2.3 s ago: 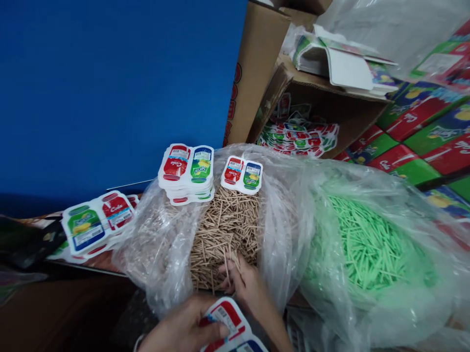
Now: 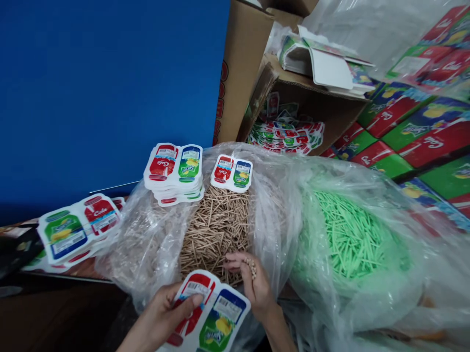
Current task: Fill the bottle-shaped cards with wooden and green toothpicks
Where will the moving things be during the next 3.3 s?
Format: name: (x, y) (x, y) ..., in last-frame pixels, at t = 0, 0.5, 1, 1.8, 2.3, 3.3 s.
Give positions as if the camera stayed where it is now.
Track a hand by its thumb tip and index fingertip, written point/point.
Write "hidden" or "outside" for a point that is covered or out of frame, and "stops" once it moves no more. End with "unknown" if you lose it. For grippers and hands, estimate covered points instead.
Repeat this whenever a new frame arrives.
red and green bottle-shaped card: (206, 315) (197, 299) (197, 292) (205, 290) (215, 314) (219, 324)
bunch of wooden toothpicks: (251, 269) (253, 272) (254, 274) (257, 273) (235, 260) (228, 259)
left hand: (204, 294)/(199, 309) (198, 281)/(192, 287) (194, 274)/(189, 282) (200, 266)/(198, 283) (217, 286)/(211, 293) (221, 302)/(216, 310)
right hand: (242, 265)/(232, 256) (243, 267)/(233, 255) (242, 269)/(236, 257) (247, 266)/(238, 257) (229, 243)/(221, 248) (219, 247)/(207, 263)

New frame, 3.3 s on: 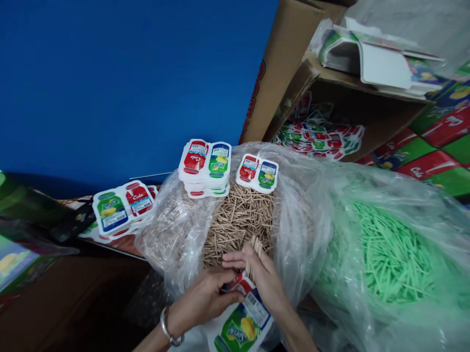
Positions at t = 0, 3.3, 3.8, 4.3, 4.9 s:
red and green bottle-shaped card: (241, 315) hidden hidden (269, 305) (222, 282)
bunch of green toothpicks: hidden (401, 237) (439, 225) (275, 257) (264, 255)
right hand: (245, 242)/(232, 255) (393, 229)/(400, 228) (441, 220)/(423, 228) (279, 256)/(265, 245) (264, 258)/(253, 244)

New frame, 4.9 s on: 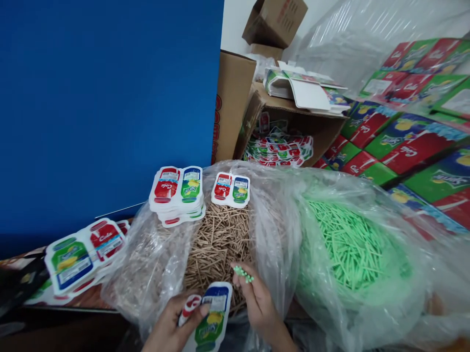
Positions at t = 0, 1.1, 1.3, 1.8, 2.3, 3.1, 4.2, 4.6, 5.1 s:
red and green bottle-shaped card: (206, 317) (212, 300) (212, 300) (224, 289) (230, 292) (227, 304) (231, 298) (222, 303) (218, 305)
bunch of green toothpicks: (243, 275) (255, 287) (254, 286) (269, 275) (259, 269) (253, 271) (244, 267) (249, 278) hidden
left hand: (209, 302)/(203, 320) (217, 287)/(209, 304) (215, 285)/(209, 303) (225, 289)/(220, 303) (224, 291)/(228, 296) (234, 298)/(229, 304) (224, 298)/(227, 302) stops
right hand: (244, 278)/(231, 266) (251, 290)/(241, 278) (251, 290)/(240, 278) (267, 273)/(259, 268) (257, 264)/(251, 263) (251, 267)/(244, 265) (239, 261)/(229, 261) (244, 285)/(230, 281) (245, 296)/(230, 284)

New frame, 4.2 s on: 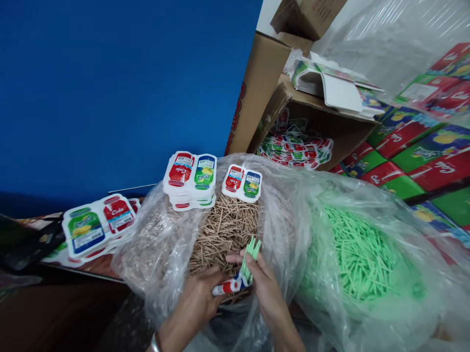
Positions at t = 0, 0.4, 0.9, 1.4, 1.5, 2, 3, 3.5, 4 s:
red and green bottle-shaped card: (231, 286) (223, 289) (222, 290) (214, 273) (218, 257) (205, 231) (188, 169) stops
red and green bottle-shaped card: (243, 183) (243, 183) (243, 183) (243, 183) (243, 183) (243, 183) (242, 184) (244, 181) (271, 200)
bunch of green toothpicks: (250, 259) (255, 270) hidden hidden hidden hidden hidden hidden hidden
left hand: (226, 285)/(228, 289) (231, 285)/(225, 292) (230, 285)/(228, 289) (213, 270)/(215, 261) (206, 257)/(212, 243) (188, 228)/(197, 224) (240, 181)/(247, 171) (244, 172)/(239, 160) (265, 185)/(264, 189)
right hand: (246, 252)/(234, 251) (250, 276)/(236, 270) (250, 287)/(238, 272) (223, 278)/(224, 260) (221, 266)/(219, 260) (217, 227)/(211, 228) (252, 182)/(255, 182) (262, 177)/(261, 177) (310, 195)/(301, 198)

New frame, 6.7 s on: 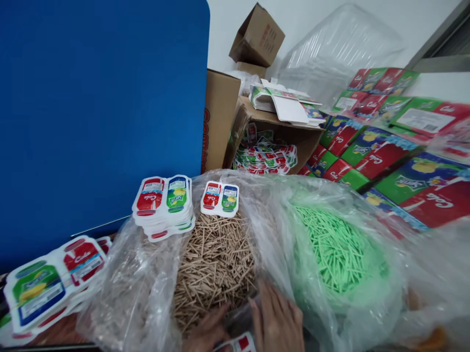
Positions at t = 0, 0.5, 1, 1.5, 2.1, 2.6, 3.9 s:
red and green bottle-shaped card: (236, 345) outside outside outside outside outside outside
left hand: (230, 346)/(234, 347) outside outside outside outside outside outside
right hand: (254, 301)/(254, 277) (251, 317)/(248, 327) (224, 328)/(211, 319) (242, 319)/(237, 321) (224, 302)/(232, 303) (226, 300)/(230, 307) (231, 320)/(230, 316)

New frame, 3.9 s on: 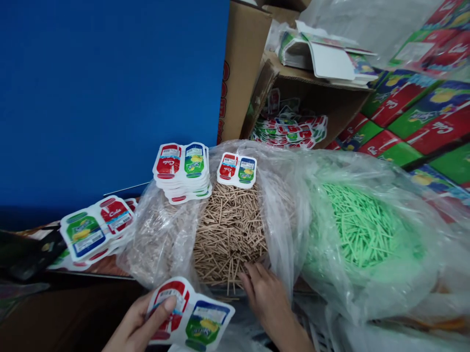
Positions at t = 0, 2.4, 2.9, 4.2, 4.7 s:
red and green bottle-shaped card: (190, 316) (250, 292) (255, 315) (234, 303) (237, 299)
bunch of wooden toothpicks: hidden hidden (239, 252) (245, 262) (244, 260)
left hand: (174, 296)/(177, 306) (240, 260)/(248, 251) (245, 293)/(239, 310) (211, 292)/(225, 291) (214, 290)/(227, 285)

